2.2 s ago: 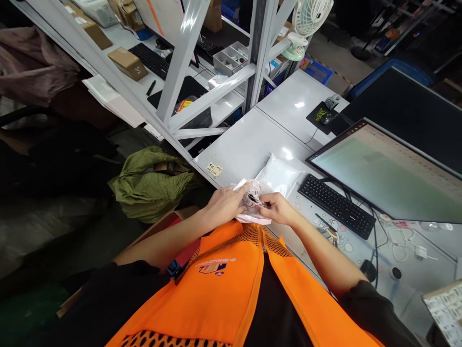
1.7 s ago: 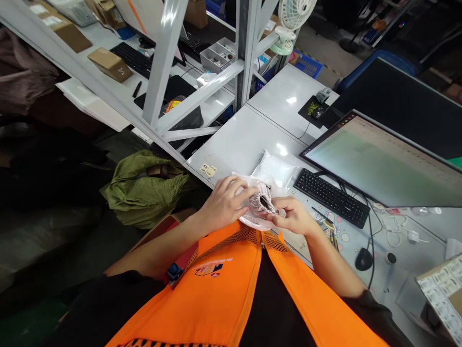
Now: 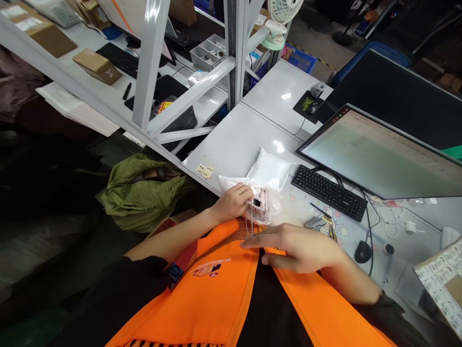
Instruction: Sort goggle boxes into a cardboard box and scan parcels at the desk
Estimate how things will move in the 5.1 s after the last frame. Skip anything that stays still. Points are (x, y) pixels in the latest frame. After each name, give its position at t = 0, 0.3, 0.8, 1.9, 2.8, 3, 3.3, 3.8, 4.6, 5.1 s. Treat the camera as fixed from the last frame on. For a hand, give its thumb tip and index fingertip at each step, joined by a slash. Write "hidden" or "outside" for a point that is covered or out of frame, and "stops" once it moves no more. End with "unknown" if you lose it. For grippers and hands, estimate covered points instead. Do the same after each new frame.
yellow goggle lens in clear wrap: hidden hidden hidden hidden hidden hidden (261, 201) (275, 202) (297, 184) (297, 180)
left hand: (248, 199)/(250, 203) (247, 199)/(253, 203) (248, 202)/(247, 209) (246, 217)/(246, 216) (238, 221)/(242, 212) (240, 222)/(244, 213) (246, 224)/(250, 214) (257, 220)/(256, 216) (253, 214)/(252, 212) (255, 216)/(254, 214)
right hand: (270, 249)/(248, 240) (271, 192)/(268, 192) (271, 194)/(266, 190) (276, 188)/(273, 182) (266, 200)/(252, 188) (263, 198)/(254, 198) (268, 202)/(261, 204) (281, 189)/(280, 191) (316, 162)/(314, 167) (324, 160)/(319, 161)

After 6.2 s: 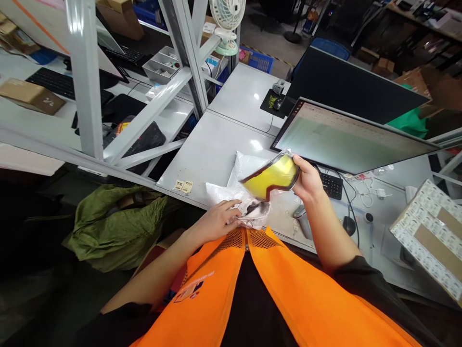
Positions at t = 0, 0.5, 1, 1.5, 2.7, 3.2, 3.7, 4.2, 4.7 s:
yellow goggle lens in clear wrap: (271, 175) (270, 185) (294, 230) (310, 243) (283, 203) (263, 211) (252, 212) (250, 207) (242, 207)
left hand: (239, 220)/(240, 220) (239, 220)/(240, 220) (239, 221)/(244, 216) (239, 221)/(240, 221) (244, 213)/(233, 221) (241, 217)/(251, 205) (249, 219)/(252, 208) (242, 207)/(244, 204) (237, 209)/(234, 211)
right hand: (292, 155)/(289, 156) (309, 181)/(306, 180) (342, 204)/(338, 204) (362, 210)/(352, 208) (314, 185)/(308, 186) (284, 194)/(280, 198) (249, 203)/(245, 207) (263, 195)/(266, 198) (255, 207)/(262, 212)

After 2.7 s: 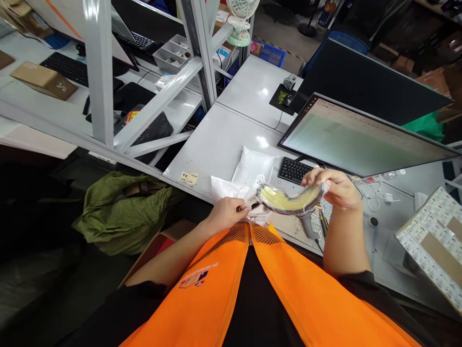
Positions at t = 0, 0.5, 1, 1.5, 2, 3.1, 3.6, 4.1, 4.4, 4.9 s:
pink drawstring pouch in frosted plastic bag: (240, 198) (238, 198) (240, 198) (242, 199) (240, 199) (239, 193) (234, 190) (233, 185) stops
yellow goggle lens in clear wrap: (291, 200) (269, 208) (257, 208) (256, 203) (248, 202) (226, 182) (223, 182) (225, 172) (228, 171) (229, 173)
left hand: (249, 208)/(237, 215) (246, 212)/(256, 201) (254, 214)/(257, 203) (247, 202)/(250, 199) (242, 204)/(240, 205) (228, 194)/(225, 180) (227, 191)/(221, 188) (226, 185)/(224, 181) (228, 184)/(226, 180) (230, 185)/(228, 181)
right hand: (325, 184)/(319, 185) (292, 191)/(287, 195) (255, 198)/(250, 202) (269, 192)/(271, 194) (261, 202)/(267, 208) (253, 199)/(253, 200) (248, 194)/(251, 196) (245, 202)/(240, 196) (245, 205)/(243, 205) (239, 191)/(242, 195)

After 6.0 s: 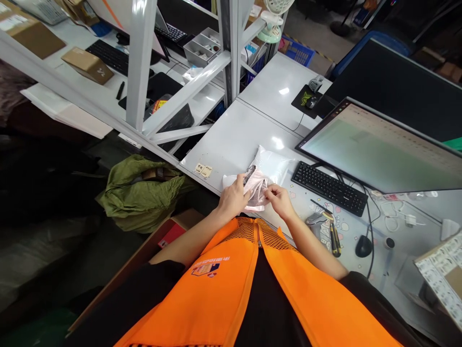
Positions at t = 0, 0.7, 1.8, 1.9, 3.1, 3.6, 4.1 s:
pink drawstring pouch in frosted plastic bag: (252, 190) (256, 191) (238, 191) (238, 192) (242, 199) (241, 195) (246, 195)
left hand: (248, 190)/(245, 177) (244, 191)/(250, 176) (256, 193)/(256, 181) (258, 193)/(257, 182) (243, 199)/(239, 186) (245, 200)/(245, 184) (253, 201)/(246, 181)
right hand: (263, 189)/(267, 197) (275, 185)/(277, 192) (262, 192)/(260, 173) (264, 192)/(260, 174) (254, 196)/(260, 202) (255, 192)/(258, 197) (257, 192)/(261, 196)

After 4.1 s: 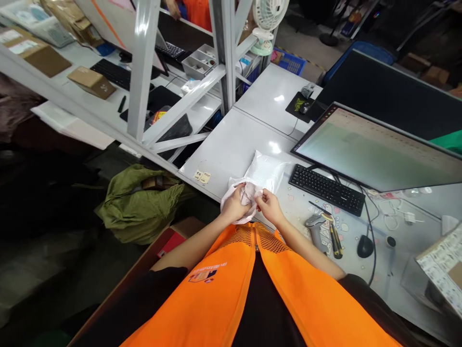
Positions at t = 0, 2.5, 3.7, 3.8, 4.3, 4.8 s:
pink drawstring pouch in frosted plastic bag: (243, 200) (272, 215) (299, 234) (296, 233) (293, 227) (294, 227)
right hand: (253, 196)/(258, 200) (306, 227)/(292, 203) (306, 229)/(302, 207) (304, 226)/(299, 207) (303, 223)/(293, 210) (303, 223)/(294, 212)

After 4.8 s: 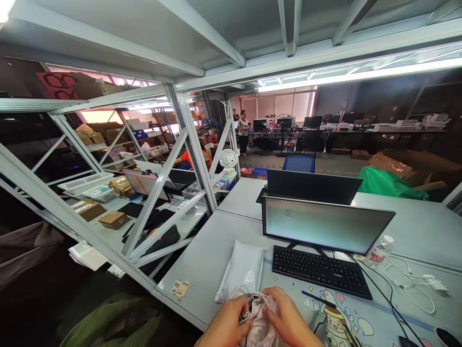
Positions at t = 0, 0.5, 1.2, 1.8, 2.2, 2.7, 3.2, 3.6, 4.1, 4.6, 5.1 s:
pink drawstring pouch in frosted plastic bag: (259, 322) (262, 317) (258, 325) (256, 313) (256, 304) (259, 296) (249, 290) (219, 264) (226, 269) (223, 278) (254, 326)
left hand: (246, 326)/(248, 317) (250, 324)/(255, 297) (242, 303)/(237, 282) (236, 290)/(235, 291) (231, 289)/(240, 280) outside/(254, 295) (241, 293)/(238, 286) (208, 267)/(206, 255) (215, 274)/(212, 259) (209, 278)/(212, 270) (251, 330)/(263, 300)
right hand: (268, 312)/(260, 300) (264, 288)/(266, 288) (273, 320)/(276, 306) (275, 297)/(273, 283) (274, 293)/(273, 276) (266, 286)/(271, 272) (277, 278)/(279, 261) (283, 276)/(281, 268) outside (258, 280)/(250, 280) (273, 322)/(258, 309)

